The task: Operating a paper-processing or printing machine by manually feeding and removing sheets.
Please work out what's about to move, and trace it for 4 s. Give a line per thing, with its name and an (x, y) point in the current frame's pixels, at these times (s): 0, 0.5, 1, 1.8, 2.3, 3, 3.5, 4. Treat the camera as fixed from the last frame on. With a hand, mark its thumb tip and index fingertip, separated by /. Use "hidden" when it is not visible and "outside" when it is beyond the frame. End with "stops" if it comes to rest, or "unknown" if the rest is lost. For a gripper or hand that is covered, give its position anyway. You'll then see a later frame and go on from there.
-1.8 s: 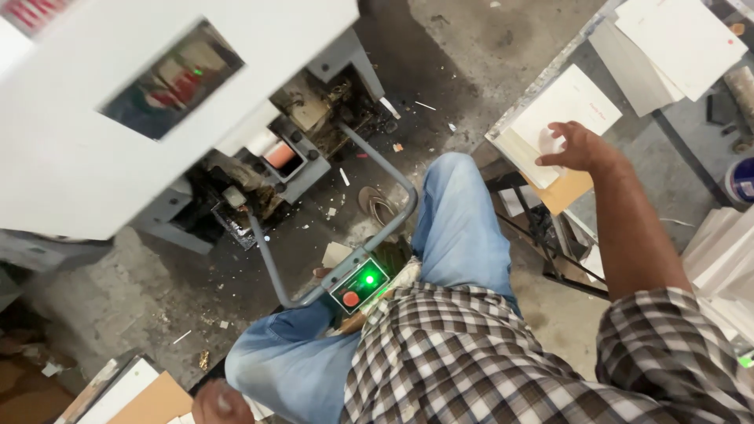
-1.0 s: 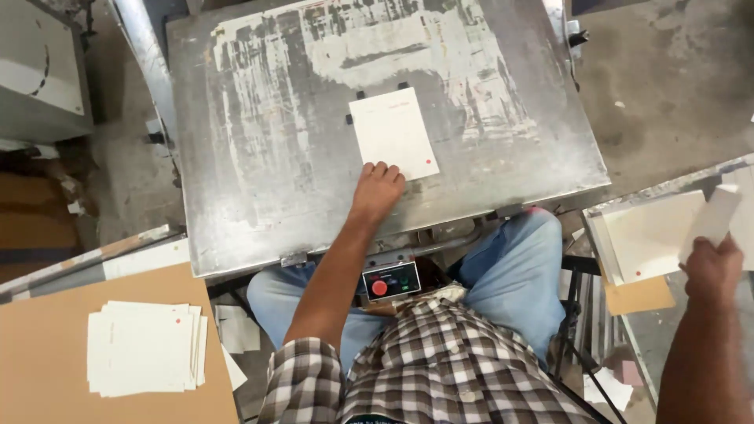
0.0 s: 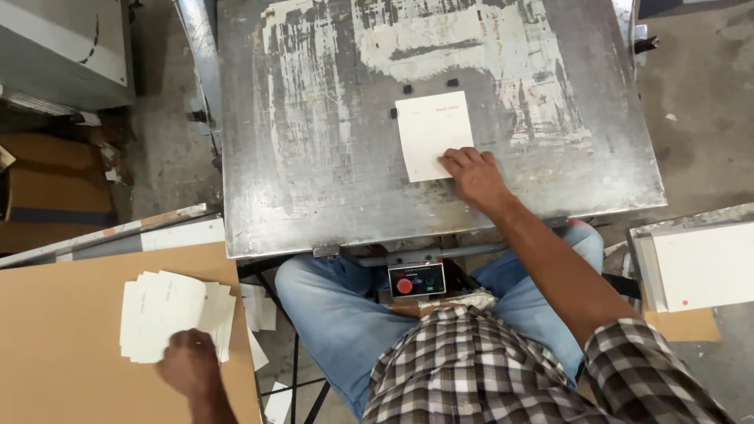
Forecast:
white printed sheet: (168, 316) (176, 316) (184, 313) stops
white printed sheet: (435, 135) (437, 139) (437, 144) hidden hidden hidden (429, 138) (389, 175)
white printed sheet: (709, 267) (709, 267) (709, 267) (709, 267) (734, 262) (740, 279) outside (509, 144)
left hand: (191, 332)/(195, 345) (218, 331)/(212, 330) (275, 344)/(272, 338) unknown
right hand: (463, 179)/(444, 158) (462, 184)/(444, 160) (429, 171)/(440, 140) (576, 200)/(599, 181) (648, 285)/(689, 268) (671, 299)/(691, 282) (740, 281)/(739, 274) (537, 192)/(527, 165)

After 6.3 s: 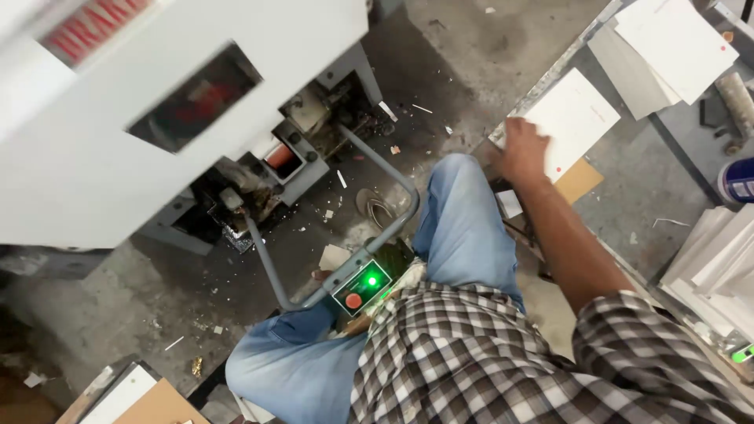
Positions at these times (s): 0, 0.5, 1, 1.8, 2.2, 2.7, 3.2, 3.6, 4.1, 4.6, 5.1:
white printed sheet: hidden hidden hidden (288, 166) (270, 216) outside outside outside outside stops
white printed sheet: (568, 121) (573, 118) (570, 124) (586, 100) (361, 126) (293, 167) (276, 162) (281, 163) (294, 169) stops
right hand: (487, 154)/(508, 120) (543, 165)/(558, 126) (541, 172)/(551, 136) (575, 122)/(576, 106) (397, 163)/(384, 146) (333, 197)/(305, 188) (319, 186)/(292, 181) (319, 199)/(291, 177) (355, 123)/(353, 95) stops

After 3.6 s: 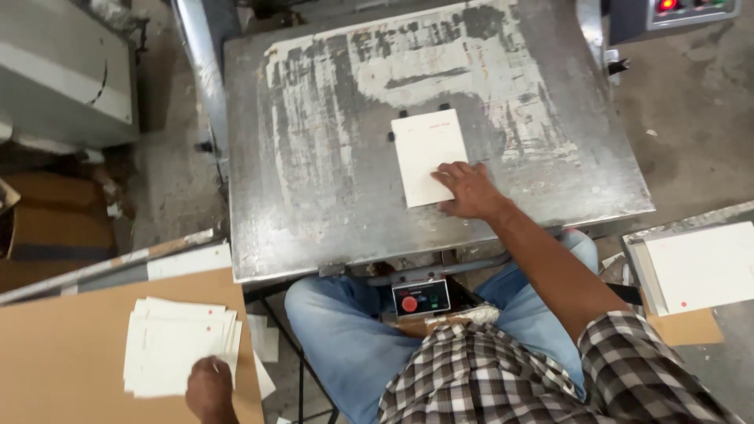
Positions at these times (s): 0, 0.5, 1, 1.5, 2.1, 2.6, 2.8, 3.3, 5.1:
white printed sheet: (431, 157) (438, 167) (438, 167) (438, 167) (438, 167) (438, 167) (438, 167) (438, 167) (439, 180)
white printed sheet: hidden outside outside outside (309, 81) (160, 360) (183, 378) (179, 401) hidden
left hand: (211, 360)/(212, 366) (274, 191)/(268, 184) (382, 20)/(383, 29) (368, 9)/(370, 15) (298, 146)/(296, 142) (203, 379)/(208, 381) (224, 394)/(230, 387) (235, 390)/(248, 387) (439, 346)/(437, 336)
right hand: (449, 202)/(437, 172) (513, 159)/(527, 136) (518, 157)/(533, 133) (519, 156)/(532, 131) (515, 154)/(529, 133) (532, 191)/(545, 175) (535, 216)/(546, 200) (474, 230)/(477, 203) (468, 217)/(484, 205)

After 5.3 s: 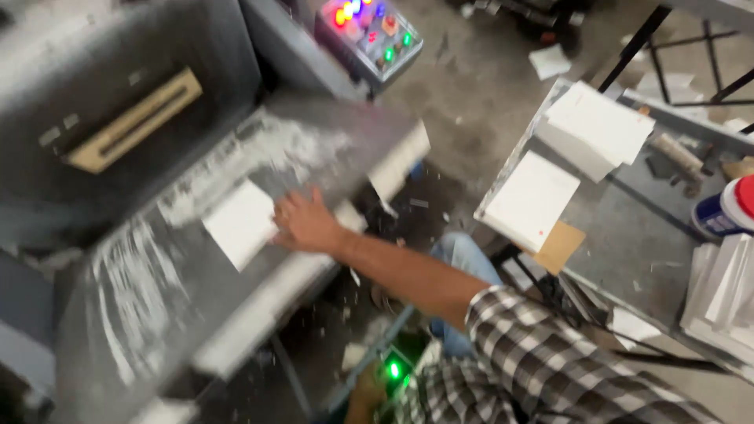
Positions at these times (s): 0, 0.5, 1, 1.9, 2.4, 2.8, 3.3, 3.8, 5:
white printed sheet: (244, 223) hidden hidden (236, 260) (253, 291) outside outside outside hidden
white printed sheet: (531, 200) (531, 200) (521, 190) (521, 188) (471, 150) (313, 261) (288, 263) (294, 267) hidden
left hand: (387, 370)/(384, 364) (357, 385)/(353, 371) (344, 403)/(339, 387) (273, 294)/(264, 286) (278, 320)/(279, 317) outside outside outside unknown
right hand: (272, 242)/(276, 220) (448, 230)/(448, 214) (500, 233)/(505, 205) (512, 225)/(504, 215) (472, 182)/(467, 174) (340, 289)/(313, 286) (312, 288)/(288, 287) (303, 315)/(286, 284) (435, 221)/(438, 195)

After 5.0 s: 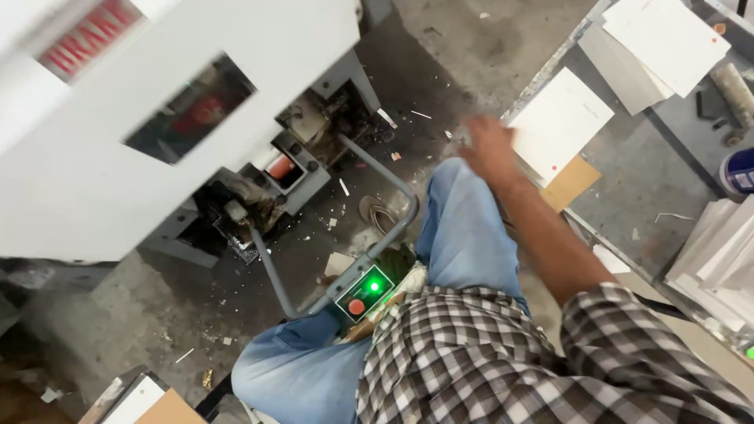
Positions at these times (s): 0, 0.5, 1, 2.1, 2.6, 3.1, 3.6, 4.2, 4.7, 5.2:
white printed sheet: hidden hidden hidden (233, 228) outside outside outside outside stops
white printed sheet: (560, 121) (551, 115) (550, 124) (543, 130) (327, 168) (270, 195) (274, 198) (189, 133) hidden hidden
white printed sheet: hidden hidden hidden hidden (546, 131) (546, 131) (546, 131) (546, 131) (554, 117) (560, 119)
right hand: (456, 152)/(465, 120) (520, 166)/(534, 128) (527, 171)/(534, 139) (539, 154)/(532, 143) (378, 193)/(347, 183) (320, 206)/(293, 204) (328, 220)/(296, 205) (265, 175)/(253, 147) (511, 170)/(533, 131) (533, 168)/(542, 131)

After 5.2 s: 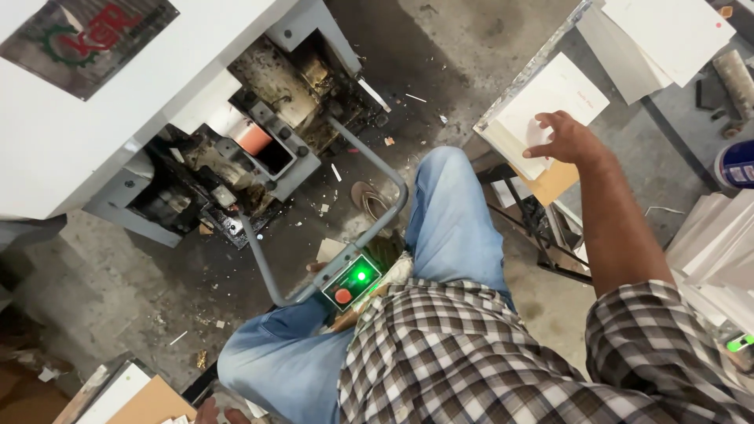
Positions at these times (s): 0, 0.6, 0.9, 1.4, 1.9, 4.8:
white printed sheet: hidden hidden (218, 160) (237, 208) outside hidden
white printed sheet: (556, 106) (554, 107) (545, 111) (409, 56) (260, 176) hidden
white printed sheet: hidden hidden hidden (534, 120) (534, 120) (563, 113)
left hand: (228, 406)/(214, 400) (235, 293)/(225, 276) (275, 196)/(261, 181) (265, 234)/(268, 229) outside (227, 405)/(222, 400)
right hand: (526, 156)/(538, 118) (532, 153)/(536, 133) (548, 136)/(541, 125) (460, 103)/(444, 96) (318, 191)/(290, 184) (534, 160)/(545, 125)

